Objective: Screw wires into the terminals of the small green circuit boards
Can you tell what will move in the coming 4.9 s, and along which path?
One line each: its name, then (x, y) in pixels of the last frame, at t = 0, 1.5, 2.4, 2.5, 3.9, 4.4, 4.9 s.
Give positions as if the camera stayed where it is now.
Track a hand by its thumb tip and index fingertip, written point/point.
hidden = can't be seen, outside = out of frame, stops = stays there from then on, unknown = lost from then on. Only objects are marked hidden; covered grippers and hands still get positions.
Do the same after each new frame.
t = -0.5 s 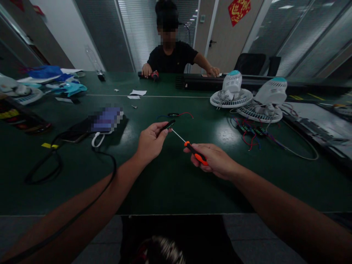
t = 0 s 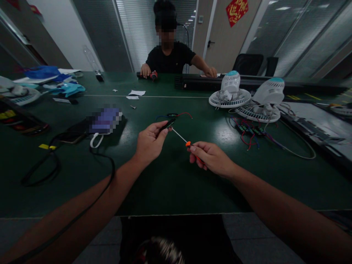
orange and black screwdriver: (190, 147) (193, 151) (192, 151) (192, 151) (192, 153) (194, 149) (195, 152)
right hand: (187, 148)/(187, 153) (189, 149)/(185, 155) (187, 153)/(188, 155) (187, 154)/(188, 155) (186, 156)/(190, 158) (187, 156)/(192, 153) (190, 149)/(186, 155)

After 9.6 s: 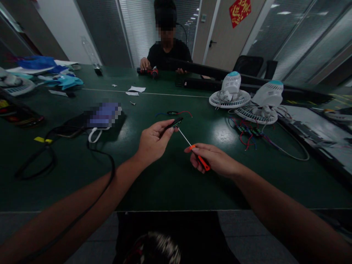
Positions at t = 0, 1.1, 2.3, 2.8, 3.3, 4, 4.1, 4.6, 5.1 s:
orange and black screwdriver: (196, 151) (194, 154) (184, 129) (183, 127) (184, 128) (184, 130) (184, 130) (185, 131) (176, 120)
small green circuit board with black casing: (176, 122) (177, 123) (168, 113) stops
left hand: (174, 129)/(175, 120) (174, 130)/(175, 122) (169, 116)/(173, 114) (169, 116)/(172, 115) (169, 117)/(171, 115) (169, 117)/(172, 116) (169, 118)/(171, 116) (169, 117)/(170, 119) (168, 115)/(168, 119)
right hand: (188, 148)/(186, 153) (184, 157)/(191, 153) (178, 131)/(181, 132) (176, 129)/(181, 132) (178, 130)/(181, 133) (179, 127)/(178, 127) (179, 127)/(178, 129) (178, 127)/(179, 131) (178, 128)/(173, 127)

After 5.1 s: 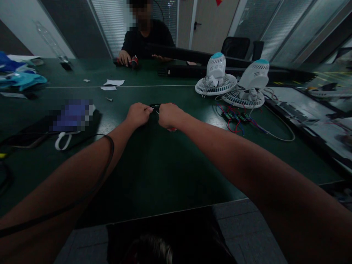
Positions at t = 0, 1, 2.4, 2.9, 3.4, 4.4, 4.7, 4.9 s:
orange and black screwdriver: (158, 114) (173, 128) (172, 127) (173, 129) (173, 127) (176, 126) stops
left hand: (150, 110)/(152, 114) (150, 108)/(153, 118) (151, 109)/(154, 120) (150, 110)/(155, 110) (148, 110)/(153, 108) stops
right hand: (162, 123)/(155, 122) (171, 128)/(173, 139) (170, 128)/(172, 138) (171, 125)/(173, 138) (172, 130)/(170, 133) (175, 130)/(173, 130) (175, 131)/(175, 128) (176, 130)/(177, 126)

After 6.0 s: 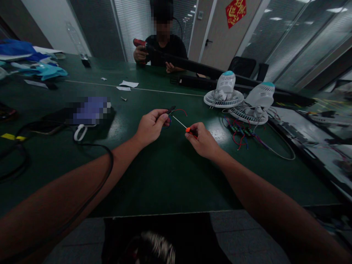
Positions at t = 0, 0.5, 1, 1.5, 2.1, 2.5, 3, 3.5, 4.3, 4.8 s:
orange and black screwdriver: (189, 131) (189, 129) (192, 131) (191, 129) (190, 131) (187, 132) (190, 132) (191, 132) (242, 121) (232, 124)
left hand: (166, 115)/(170, 113) (167, 115)/(170, 112) (168, 118)/(172, 115) (168, 117)/(170, 114) (167, 118)/(170, 114) (164, 119)/(165, 117) (163, 115)/(164, 114) (162, 113)/(163, 112) (180, 141)/(176, 142) (180, 141)/(177, 142)
right hand: (186, 134)/(188, 130) (186, 133)/(184, 134) (188, 134)/(190, 129) (187, 131)/(184, 126) (185, 134)/(187, 130) (186, 135)/(185, 130) (188, 134)/(187, 130) (188, 135)/(187, 131) (237, 124)/(239, 127) (228, 130)/(232, 131)

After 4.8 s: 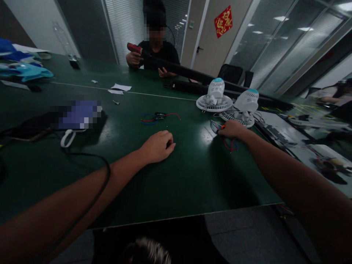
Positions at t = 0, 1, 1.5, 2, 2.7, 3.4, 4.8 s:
orange and black screwdriver: (223, 127) (192, 111) (193, 115) (191, 125) (188, 126) (179, 125) (180, 125)
left hand: (174, 145)/(171, 146) (172, 149)/(172, 141) (170, 151)/(170, 147) stops
right hand: (219, 133)/(224, 134) (183, 111)/(183, 101) (197, 110)/(204, 100) (187, 116)/(192, 108) (183, 117)/(189, 111) (161, 114)/(180, 120) (172, 117)/(180, 120)

